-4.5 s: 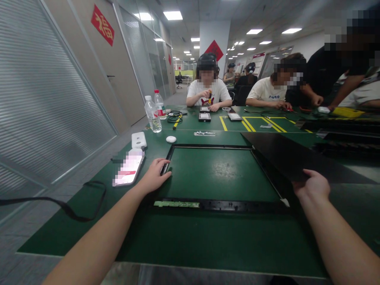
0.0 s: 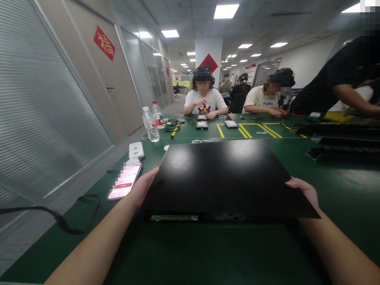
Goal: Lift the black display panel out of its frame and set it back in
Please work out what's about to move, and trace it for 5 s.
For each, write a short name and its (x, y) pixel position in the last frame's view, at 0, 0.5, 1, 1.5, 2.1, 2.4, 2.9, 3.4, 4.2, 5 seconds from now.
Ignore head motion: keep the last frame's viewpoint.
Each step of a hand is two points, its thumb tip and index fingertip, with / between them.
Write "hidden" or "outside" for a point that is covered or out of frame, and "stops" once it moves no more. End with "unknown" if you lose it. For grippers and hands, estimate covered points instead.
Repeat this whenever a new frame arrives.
black display panel: (224, 176) (214, 178) (213, 178) (210, 178) (212, 178) stops
left hand: (162, 169)/(169, 167) (165, 173)/(167, 169) (167, 175)/(167, 170) (167, 175)/(166, 169) (169, 176)/(166, 168) (163, 181)/(166, 169) (170, 181)/(171, 167) (171, 180)/(171, 166) (166, 175)/(171, 165) (169, 175)/(170, 166)
right hand: (281, 184)/(270, 172) (268, 182)/(259, 175) (262, 183)/(260, 178) (266, 180)/(264, 173) (269, 180)/(268, 172) (269, 181)/(268, 173) (271, 181)/(270, 174) (272, 181)/(269, 175) stops

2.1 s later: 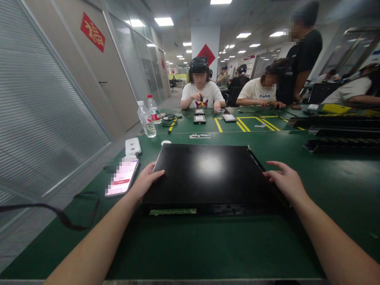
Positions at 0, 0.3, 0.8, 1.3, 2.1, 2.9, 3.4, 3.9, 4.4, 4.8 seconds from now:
left hand: (167, 172)/(163, 164) (161, 176)/(163, 164) (167, 176)/(169, 162) (169, 175)/(168, 161) (163, 171)/(169, 161) stops
right hand: (266, 173)/(265, 165) (266, 174)/(265, 166) (268, 173)/(267, 167) (269, 173)/(266, 168) (268, 173)/(265, 169) (268, 173)/(264, 169) (267, 174)/(263, 171) (267, 174)/(263, 172) stops

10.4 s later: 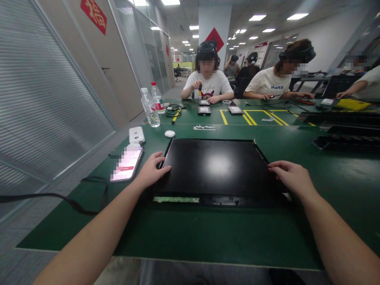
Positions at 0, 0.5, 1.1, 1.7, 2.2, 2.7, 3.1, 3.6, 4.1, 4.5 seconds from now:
left hand: (172, 167)/(168, 162) (172, 168)/(168, 164) (172, 169)/(167, 165) (173, 170)/(170, 164) (173, 186)/(176, 165) (173, 168)/(175, 162) (174, 170)/(176, 162) (172, 191)/(177, 167) (168, 193)/(178, 169) (167, 192)/(178, 170)

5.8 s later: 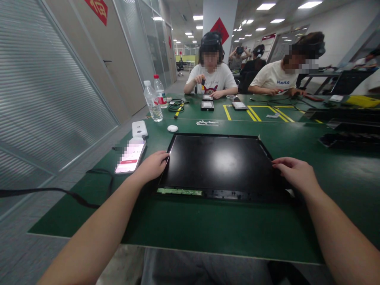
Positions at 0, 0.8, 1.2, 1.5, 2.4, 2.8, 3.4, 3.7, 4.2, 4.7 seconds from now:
left hand: (167, 161)/(173, 157) (165, 162)/(172, 156) (166, 161)/(172, 155) (166, 161)/(172, 155) (167, 158)/(169, 156) (166, 153)/(171, 151) (168, 154)/(164, 145) (171, 154)/(169, 146) (172, 158)/(171, 147) (172, 157)/(169, 144)

